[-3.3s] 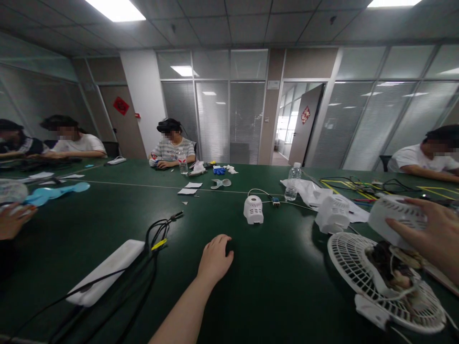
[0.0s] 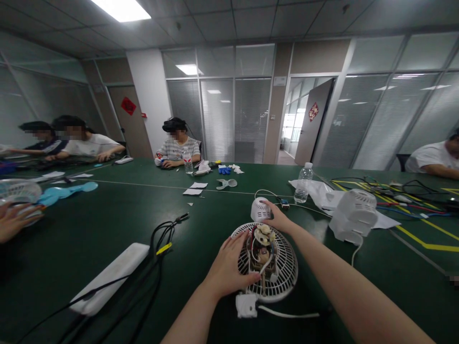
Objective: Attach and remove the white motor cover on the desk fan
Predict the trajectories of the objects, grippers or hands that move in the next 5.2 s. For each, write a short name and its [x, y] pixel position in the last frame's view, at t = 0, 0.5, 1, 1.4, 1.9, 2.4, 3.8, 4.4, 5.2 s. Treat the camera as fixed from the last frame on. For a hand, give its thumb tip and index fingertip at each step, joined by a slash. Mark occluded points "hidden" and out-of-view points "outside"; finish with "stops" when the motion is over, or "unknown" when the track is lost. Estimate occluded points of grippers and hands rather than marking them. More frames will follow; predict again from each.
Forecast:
white desk fan with grille and motor: [264, 259] [265, 261] [268, 272] [269, 275] [266, 275] stops
white vented motor cover: [261, 210] [285, 203] [277, 241] [269, 246] stops
left hand: [258, 275]/[249, 232] [260, 277]/[250, 233] [265, 282]/[251, 232] [264, 271]/[249, 229] [260, 275]/[249, 229] [259, 270]/[254, 234] [263, 270]/[254, 231] [263, 276]/[255, 234] [257, 267]/[255, 236]
right hand: [265, 221]/[262, 201] [288, 215]/[299, 194] [283, 261]/[297, 225] [276, 266]/[283, 231] [279, 276]/[284, 229] [280, 272]/[285, 229] [282, 271]/[286, 228] [280, 273]/[285, 228] [280, 269]/[287, 230]

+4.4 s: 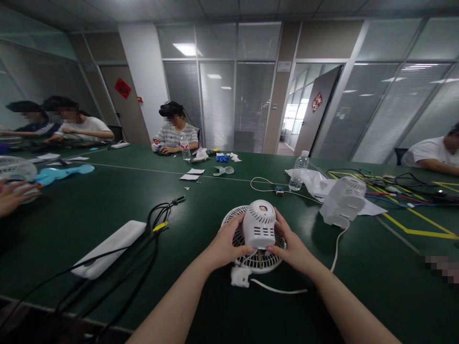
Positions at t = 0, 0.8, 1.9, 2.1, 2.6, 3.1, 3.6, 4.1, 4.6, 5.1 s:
left hand: [251, 249]/[247, 213] [247, 241]/[247, 215] [248, 247]/[248, 218] [251, 248]/[247, 217] [248, 244]/[245, 211] [249, 248]/[246, 213] [250, 249]/[245, 213] [249, 241]/[242, 210] [248, 242]/[238, 208] [231, 219]/[228, 207]
right hand: [267, 246]/[276, 208] [269, 243]/[277, 209] [270, 248]/[275, 209] [271, 248]/[276, 209] [264, 246]/[274, 209] [265, 246]/[273, 208] [270, 250]/[275, 210] [271, 240]/[276, 208] [273, 240]/[279, 208] [280, 229]/[281, 207]

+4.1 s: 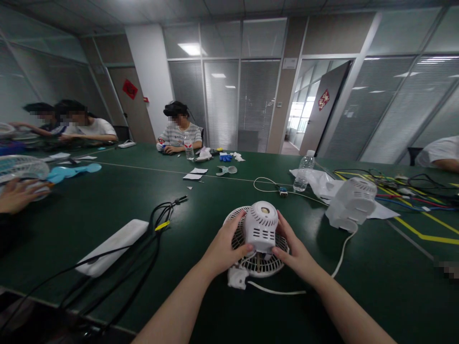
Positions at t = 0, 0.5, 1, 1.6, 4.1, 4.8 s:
white desk fan with grille and motor: [256, 247] [255, 246] [256, 246] [254, 246] [403, 272] [403, 272]
white vented motor cover: [261, 226] [261, 226] [261, 227] [260, 227] [415, 195] [364, 184]
left hand: [251, 245]/[244, 212] [250, 245]/[240, 210] [232, 221]/[229, 208] [217, 213]/[223, 208] [235, 236]/[236, 225] [234, 236]/[236, 225]
right hand: [273, 245]/[278, 211] [276, 245]/[282, 210] [283, 233]/[284, 210] [260, 256]/[279, 212] [407, 194]/[428, 177] [355, 179]/[381, 169]

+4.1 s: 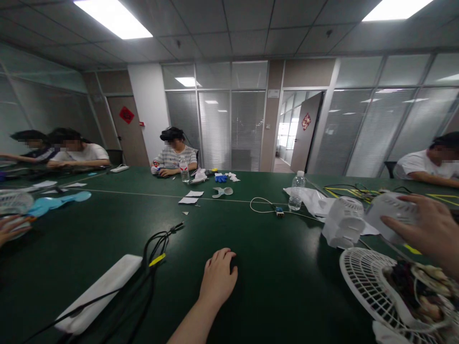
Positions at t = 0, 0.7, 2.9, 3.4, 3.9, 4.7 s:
white desk fan with grille and motor: [402, 291] [402, 291] hidden [259, 289] [253, 270] [256, 272]
white vented motor cover: [392, 216] [349, 205] [254, 202] stops
left hand: [235, 266]/[236, 253] [235, 266]/[236, 253] [239, 270]/[242, 257] [230, 256]/[235, 254] [229, 253]/[230, 243] [229, 251]/[228, 246]
right hand: [385, 214]/[399, 198] [342, 200]/[361, 190] unknown

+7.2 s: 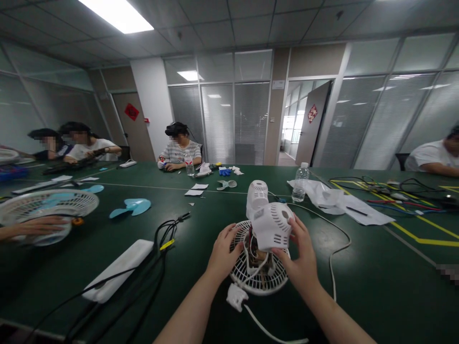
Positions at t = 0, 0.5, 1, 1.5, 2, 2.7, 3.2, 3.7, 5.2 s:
white desk fan with grille and motor: [259, 256] [261, 260] [259, 261] [260, 261] [260, 262] [260, 265] [260, 266] [261, 268] [263, 270]
white vented motor cover: [273, 226] [266, 236] [262, 240] [262, 242] [260, 243] stops
left hand: [240, 241]/[242, 227] [259, 258]/[246, 222] [259, 259]/[246, 223] [259, 269]/[246, 224] [243, 259]/[245, 229] [250, 263]/[237, 224] [245, 252]/[239, 223] [245, 249]/[238, 221] [249, 263]/[244, 229]
right hand: [275, 244]/[288, 218] [266, 254]/[275, 226] [277, 241]/[275, 222] [274, 244]/[270, 227] [277, 244]/[272, 234] [281, 246]/[273, 237] [267, 253]/[272, 223] [264, 256]/[270, 225] [268, 253]/[269, 222]

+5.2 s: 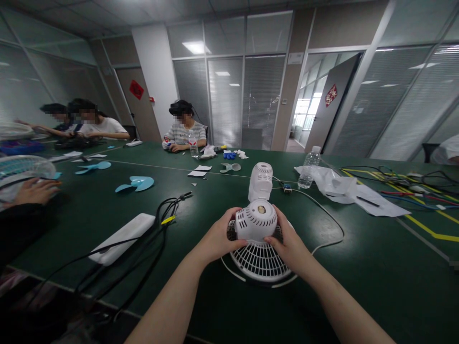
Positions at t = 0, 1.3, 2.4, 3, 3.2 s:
white vented motor cover: [257, 221] [268, 229] [268, 225] stops
left hand: [246, 243]/[244, 209] [252, 242]/[253, 214] [252, 237]/[251, 212] stops
right hand: [267, 235]/[271, 204] [286, 223]/[281, 214] [281, 236]/[279, 205] [281, 241]/[277, 209] [281, 240]/[277, 208]

